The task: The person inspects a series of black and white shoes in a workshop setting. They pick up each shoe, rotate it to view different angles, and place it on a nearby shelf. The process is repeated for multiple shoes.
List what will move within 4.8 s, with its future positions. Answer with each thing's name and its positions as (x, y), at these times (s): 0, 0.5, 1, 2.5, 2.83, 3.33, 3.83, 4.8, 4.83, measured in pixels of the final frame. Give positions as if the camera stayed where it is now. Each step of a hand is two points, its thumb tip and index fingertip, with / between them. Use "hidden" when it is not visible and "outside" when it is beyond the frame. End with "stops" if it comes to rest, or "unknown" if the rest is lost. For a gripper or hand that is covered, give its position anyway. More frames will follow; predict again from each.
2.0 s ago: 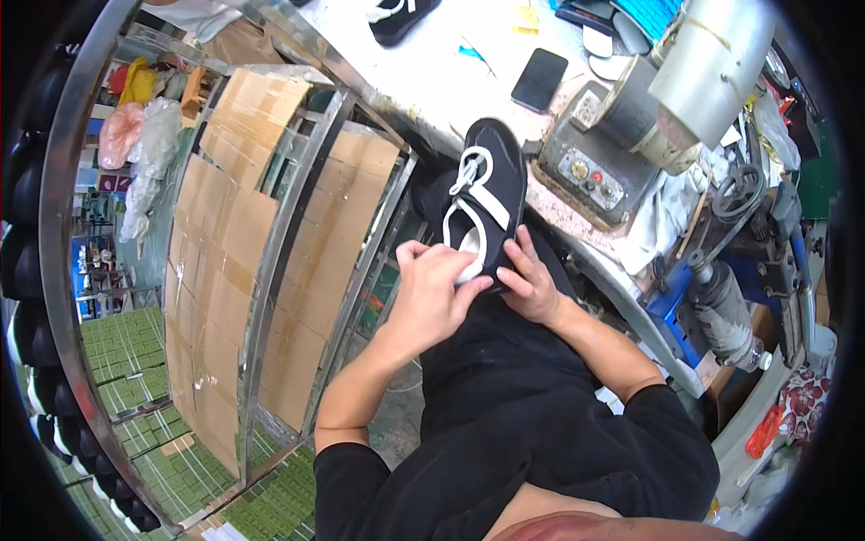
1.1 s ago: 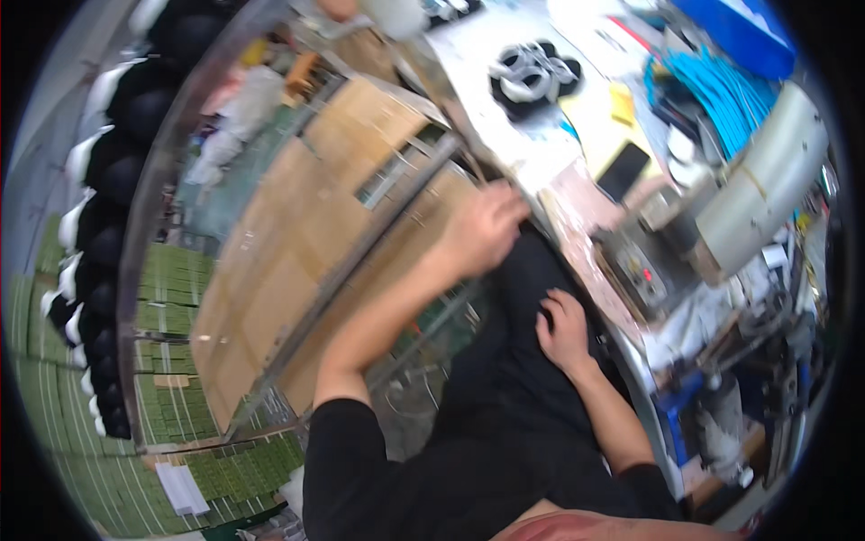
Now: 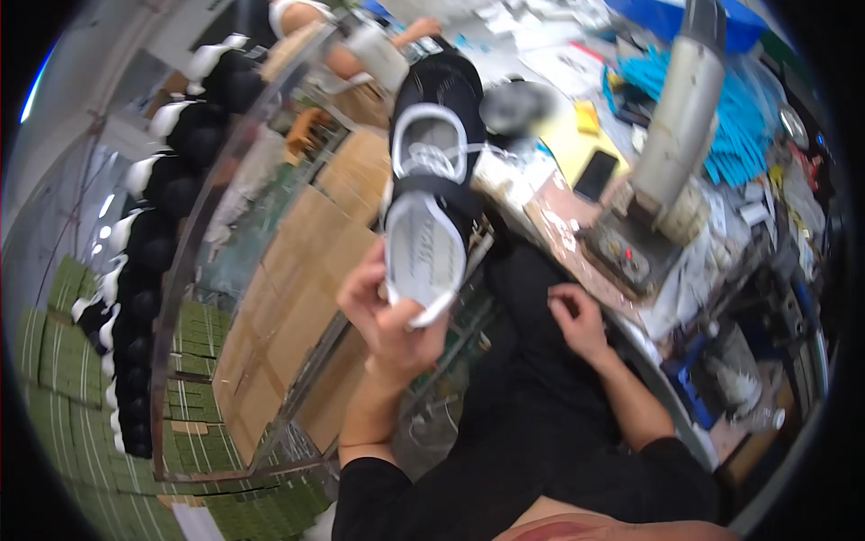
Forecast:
black shoe with white trim and laces: (432, 187) (554, 338) (553, 339) (552, 337) (553, 338) (575, 300) (614, 251) (658, 279) (662, 282)
left hand: (445, 287)/(419, 299) (540, 399)/(521, 362) (563, 322)/(560, 319) (531, 320)/(529, 318) (525, 389)/(512, 342) (528, 358)/(517, 311) (545, 281)/(531, 231) (593, 269)/(585, 224) (595, 271)/(588, 226)
right hand: (554, 305)/(555, 295) (582, 309)/(591, 290) (593, 317)/(602, 296) (582, 359)/(585, 355) (590, 304)/(605, 286) (637, 279)/(640, 251) (691, 253)/(693, 236) (725, 333)/(753, 298) (726, 338)/(755, 302)

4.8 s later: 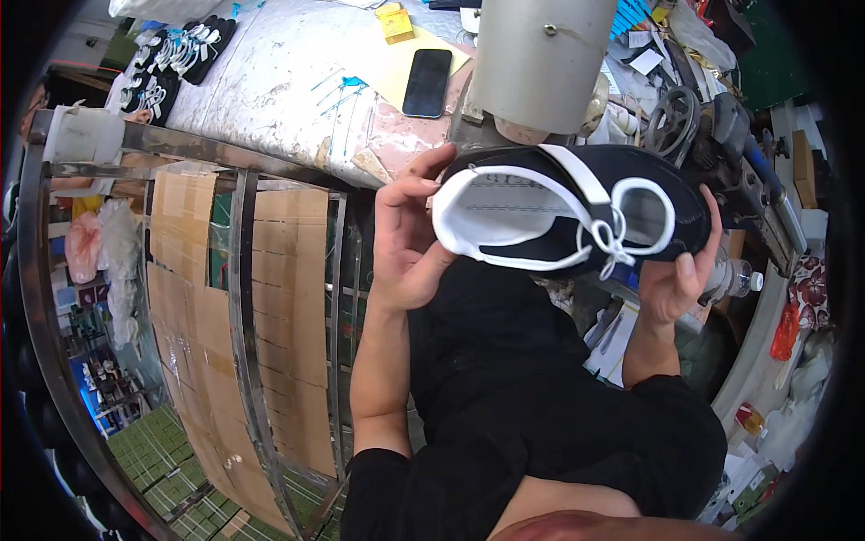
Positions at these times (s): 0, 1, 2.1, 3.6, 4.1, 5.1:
black shoe with white trim and laces: (574, 210) (567, 194) (446, 284) (431, 342) (420, 341) (404, 347)
small dark hand tool: (434, 158) (434, 158) (434, 158) (421, 173) (439, 325) (498, 229)
left hand: (469, 237)/(431, 178) (475, 221)/(439, 139) (428, 363)/(360, 324) (415, 368)/(396, 336) (416, 358)/(398, 328) (376, 371)/(346, 339)
right hand: (685, 251)/(701, 184) (700, 220)/(672, 182) (522, 219)/(508, 171) (434, 184)/(424, 173) (459, 321)/(435, 320) (499, 240)/(497, 227)

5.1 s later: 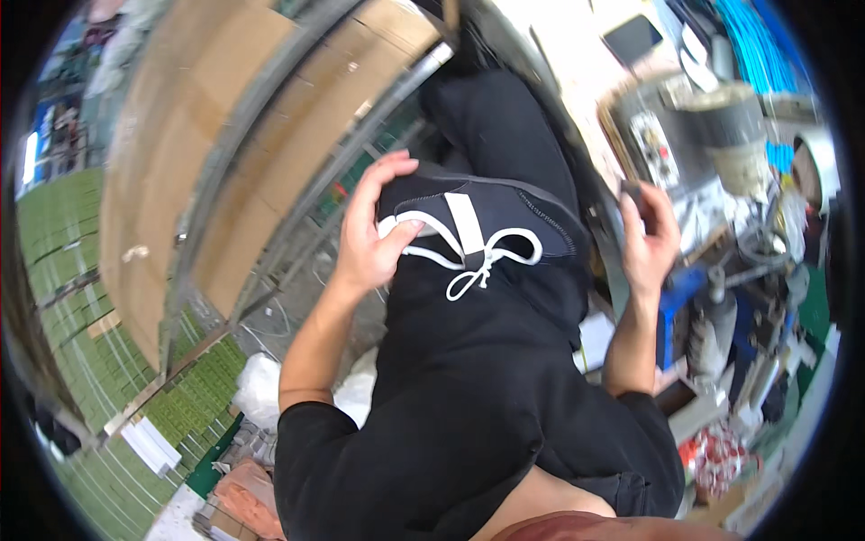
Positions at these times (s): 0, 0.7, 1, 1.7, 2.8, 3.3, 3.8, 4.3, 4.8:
black shoe with white trim and laces: (470, 223) (449, 246) (456, 247) outside outside stops
left hand: (421, 230)/(412, 168) (430, 268)/(441, 187) (443, 265)/(455, 190) outside unknown
right hand: (623, 200)/(630, 189) (492, 241)/(487, 206) (500, 225)/(507, 223) (539, 163)/(549, 182) (546, 165)/(551, 180) (588, 235)/(589, 225) (563, 225)/(557, 218) (580, 248)/(585, 244) (570, 194)/(559, 195)

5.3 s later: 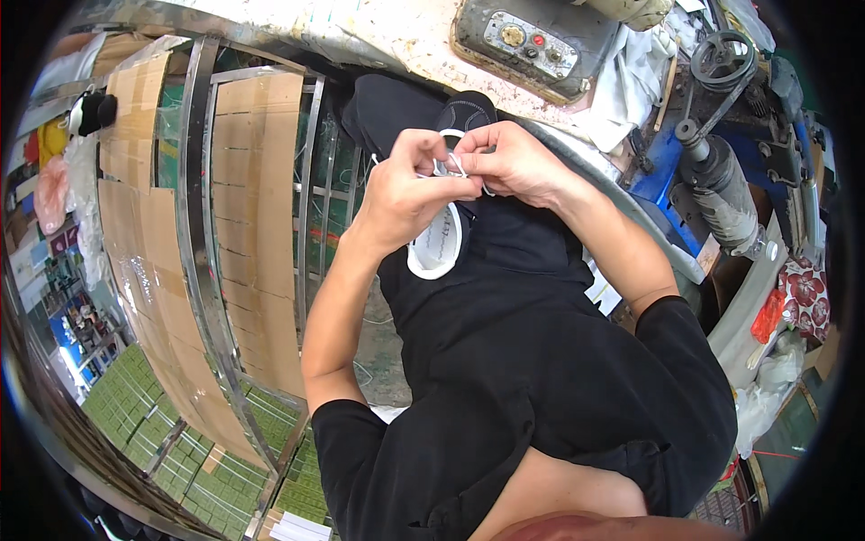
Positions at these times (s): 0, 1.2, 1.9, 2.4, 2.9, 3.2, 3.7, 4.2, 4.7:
black shoe with white trim and laces: (449, 196) (413, 165) (596, 15) (649, 39) (683, 96) (677, 76) (646, 53) outside (565, 13)
left hand: (460, 192)/(469, 187) (383, 272)/(304, 147) (380, 16)/outside (492, 69)/outside (571, 56)/outside outside outside (255, 66)/(346, 51) (289, 81)/(329, 39)
right hand: (457, 164)/(456, 174) (541, 106)/(534, 72) (689, 110)/(681, 64) (746, 168)/(749, 116) (790, 233)/(770, 149) (783, 205)/(761, 134) (744, 161)/(718, 119) (674, 7)/(636, 38) (680, 69)/(650, 41)

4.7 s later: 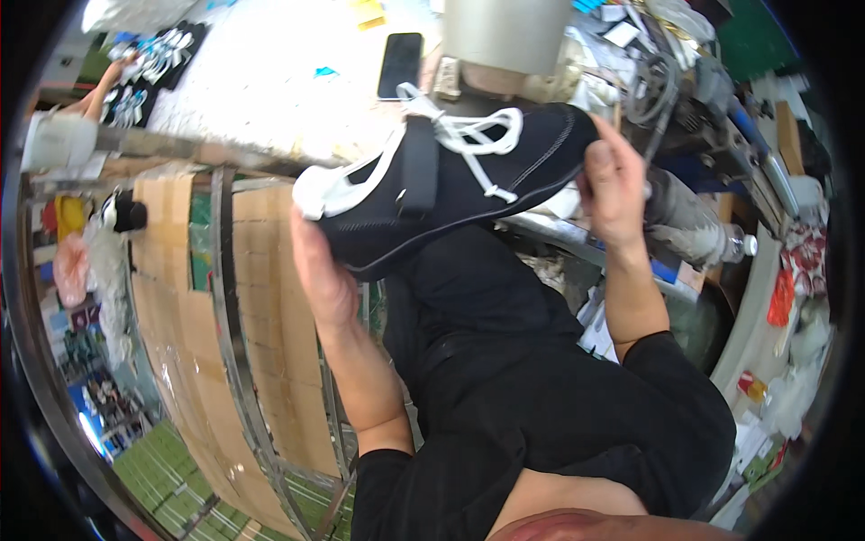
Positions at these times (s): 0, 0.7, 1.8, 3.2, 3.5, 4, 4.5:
black shoe with white trim and laces: (443, 176) (402, 259) (419, 303) (118, 257) (125, 252) stops
left hand: (296, 223)/(319, 180) (317, 332)/(310, 270) (371, 263)/(377, 259) (134, 240)/(116, 280) (129, 276)/(82, 286) unknown
right hand: (587, 137)/(565, 115) (520, 188)/(495, 204) (438, 272)/(417, 273) (441, 280)/(438, 273) (448, 268)/(445, 262) (431, 282)/(425, 275) (485, 199)/(448, 175)

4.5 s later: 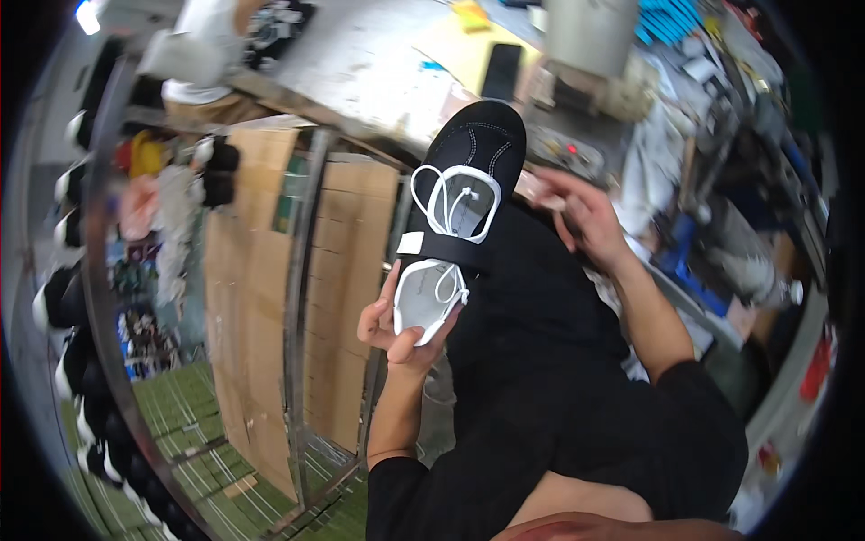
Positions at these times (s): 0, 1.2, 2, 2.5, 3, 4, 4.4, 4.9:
black shoe with white trim and laces: (457, 223) (569, 152) (563, 154) (588, 160) (604, 172) (611, 173) (565, 153) (489, 227)
small dark hand tool: hidden (644, 175) (664, 199) (681, 229) (693, 249) (687, 254) (663, 218) hidden
left hand: (459, 296)/(414, 322) (515, 175)/(497, 150) (504, 200)/(451, 139) (521, 171)/(474, 106) (533, 165)/(499, 110) (516, 163)/(503, 95) (426, 157)/(443, 124) (455, 289)/(400, 260)
right hand: (568, 197)/(538, 173) (645, 128)/(626, 144) (686, 150)/(660, 156) (709, 184)/(676, 173) (716, 206)/(686, 187) (703, 238)/(710, 187) (666, 181)/(660, 145) (580, 186)/(563, 143)

